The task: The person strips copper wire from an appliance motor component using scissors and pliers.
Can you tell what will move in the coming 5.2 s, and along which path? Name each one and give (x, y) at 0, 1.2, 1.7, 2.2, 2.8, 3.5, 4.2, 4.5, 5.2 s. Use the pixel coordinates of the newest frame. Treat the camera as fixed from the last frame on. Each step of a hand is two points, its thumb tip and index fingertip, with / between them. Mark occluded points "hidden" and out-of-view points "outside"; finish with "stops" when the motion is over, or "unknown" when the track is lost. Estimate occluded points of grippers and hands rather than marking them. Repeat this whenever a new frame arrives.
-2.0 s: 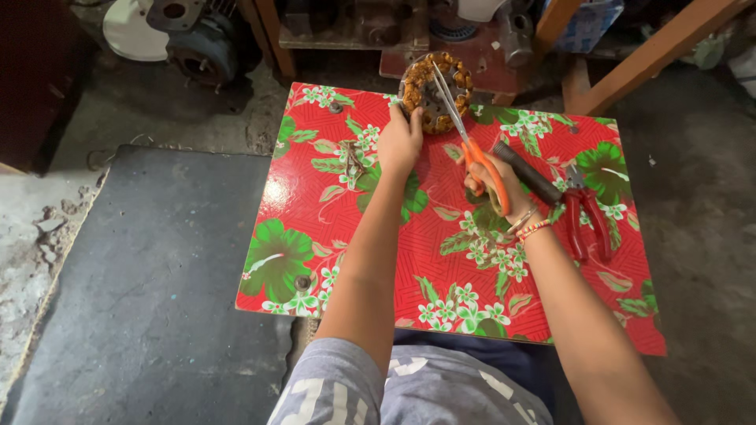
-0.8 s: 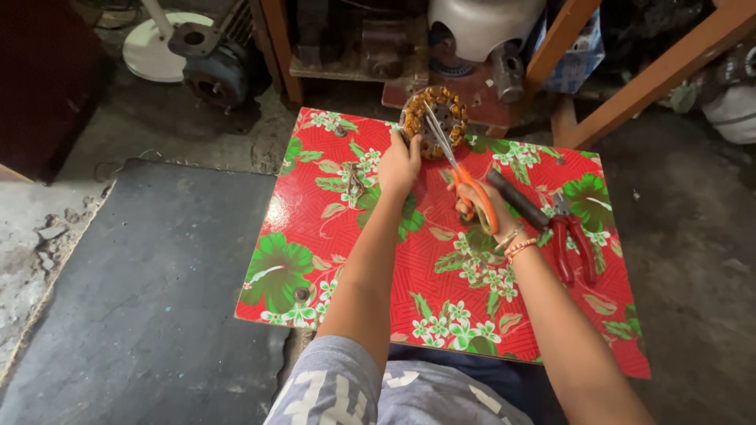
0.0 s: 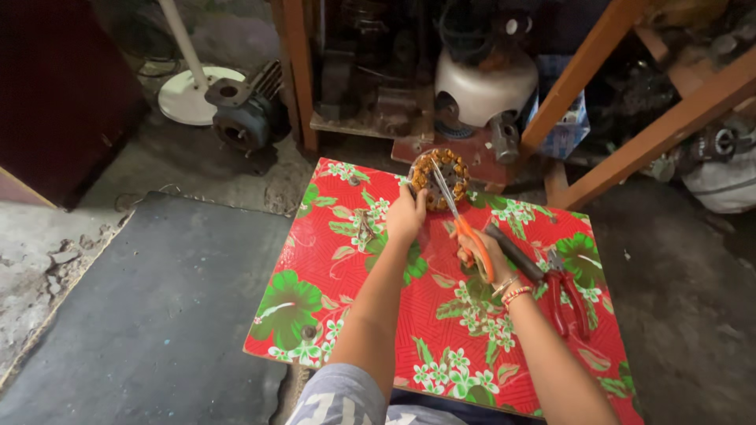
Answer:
round motor stator with copper windings: (439, 179) (438, 182) (454, 184) (452, 177) (444, 180) (444, 192) (448, 191) (457, 199) (458, 190)
orange-handled scissors: (459, 221) (448, 218) (464, 222) (472, 200) (468, 205) (464, 203) (458, 218) (464, 236) (466, 222)
left hand: (424, 190)/(409, 193) (424, 192)/(412, 196) (440, 183)/(425, 191) (446, 167)/(422, 151) (451, 176)/(426, 164) (426, 181)/(432, 186) (426, 187)/(423, 184) (429, 190)/(412, 178) (429, 163)/(430, 168)
right hand: (462, 237)/(453, 239) (444, 241)/(450, 227) (457, 246)/(454, 240) (465, 209)/(465, 215) (462, 220)/(465, 228) (475, 198)/(464, 211) (454, 236)/(453, 229) (457, 271)/(461, 242) (454, 234)/(461, 239)

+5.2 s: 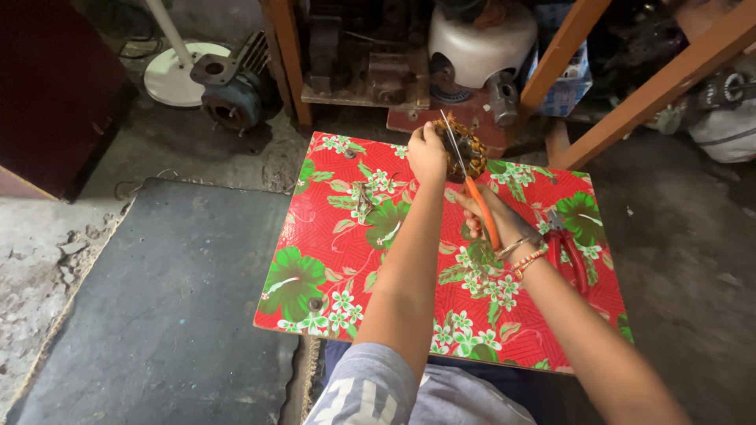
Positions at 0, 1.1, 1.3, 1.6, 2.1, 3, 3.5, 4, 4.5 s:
round motor stator with copper windings: (458, 150) (450, 150) (445, 146) (442, 145) (455, 150) (466, 154) (467, 156) (464, 159) (460, 162)
orange-handled scissors: (469, 182) (459, 177) (438, 167) (435, 174) (459, 171) (467, 158) (467, 152) (465, 141) (466, 141)
left hand: (428, 123)/(428, 128) (417, 131)/(422, 138) (406, 137)/(423, 151) (406, 138)/(418, 143) (420, 134)/(420, 143) (436, 138)/(432, 145) (445, 140)/(441, 147) stops
right hand: (457, 194)/(463, 200) (450, 198)/(460, 189) (443, 170)/(433, 185) (421, 187)/(431, 195) (458, 173)/(453, 197) (467, 161)/(467, 167) (467, 157)/(472, 163) (467, 145)/(470, 170) (477, 131)/(468, 170)

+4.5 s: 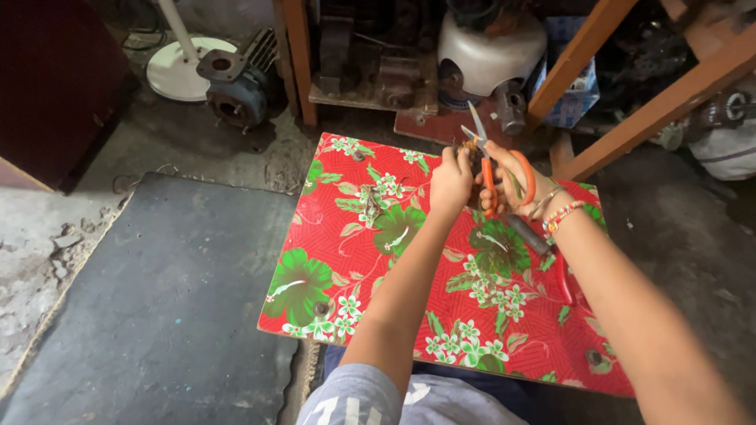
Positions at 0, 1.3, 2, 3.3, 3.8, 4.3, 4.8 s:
orange-handled scissors: (488, 152) (491, 154) (539, 216) (563, 202) stops
left hand: (465, 150)/(457, 155) (458, 139)/(450, 146) (462, 138)/(457, 129) (470, 133)/(469, 125) (471, 133)/(469, 126) (468, 135)/(465, 132) (457, 133)/(454, 130)
right hand: (495, 143)/(482, 181) (482, 152)/(483, 172) (541, 224)/(564, 204) (477, 135)/(479, 130) (479, 135)/(479, 129) (484, 136)/(480, 131) (472, 146)/(473, 131)

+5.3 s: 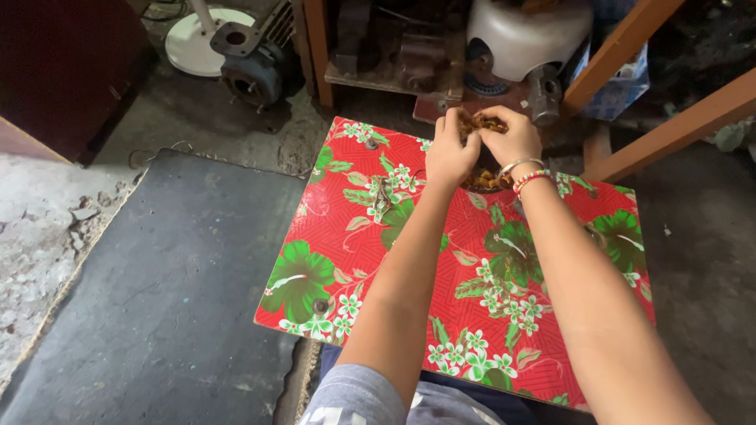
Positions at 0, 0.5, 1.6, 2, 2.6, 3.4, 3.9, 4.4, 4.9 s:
round motor stator with copper windings: (484, 156) (482, 155) (492, 205) (487, 205) (487, 200) stops
red-handled pliers: (598, 292) (598, 292) (598, 292) (598, 292) (605, 277) (537, 217) (535, 211) (556, 219) (541, 285)
left hand: (476, 134)/(464, 115) (470, 132)/(459, 118) (467, 205)/(480, 179) (454, 201)/(471, 170) (446, 199)/(463, 168) (453, 203)/(472, 172) (460, 197)/(473, 170) (455, 199)/(476, 168) (461, 200)/(476, 167)
right hand: (478, 128)/(481, 114) (473, 127)/(477, 111) (499, 223)/(503, 207) (578, 241)/(583, 225) (596, 290)/(618, 280) (555, 247)/(553, 233) (570, 237)/(544, 211) (586, 242)/(573, 224) (494, 211)/(489, 193)

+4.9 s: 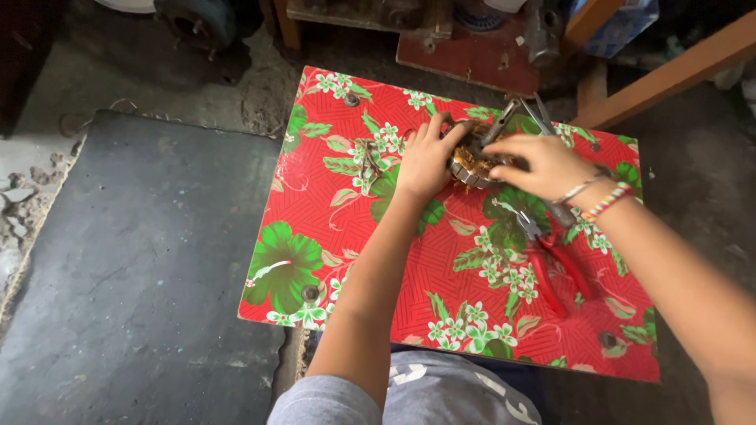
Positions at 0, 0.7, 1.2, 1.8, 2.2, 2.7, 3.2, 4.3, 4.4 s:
left hand: (455, 160)/(471, 122) (452, 159)/(469, 133) (451, 160)/(470, 136) (461, 171)/(481, 136) (458, 164)/(477, 142) (454, 166)/(471, 140) stops
right hand: (494, 174)/(488, 153) (488, 169)/(488, 158) (498, 157)/(496, 148) (482, 170)/(496, 177) (489, 164)/(499, 179) (662, 120)/(661, 149) (513, 212)/(518, 208) (490, 155)/(499, 156) (568, 101)/(563, 112)

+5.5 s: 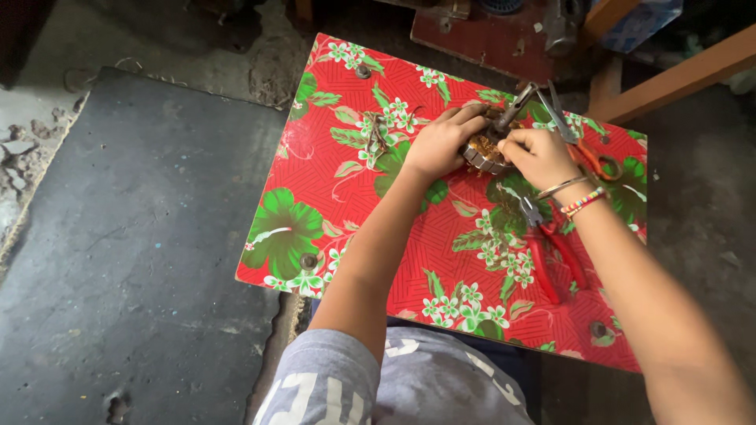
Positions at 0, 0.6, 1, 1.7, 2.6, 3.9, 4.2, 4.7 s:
round motor stator with copper windings: (491, 143) (496, 138) (494, 141) (481, 120) (485, 113) (478, 121) (481, 120) (482, 115)
left hand: (469, 149)/(486, 122) (462, 149)/(483, 119) (464, 141)/(482, 114) (450, 128)/(464, 95) stops
right hand: (501, 144)/(507, 154) (654, 92)/(639, 121) (514, 141)/(532, 142) (489, 117)/(498, 129) (520, 173)/(535, 169) (488, 120)/(496, 141) (509, 110)/(513, 127) (519, 210)/(534, 204)

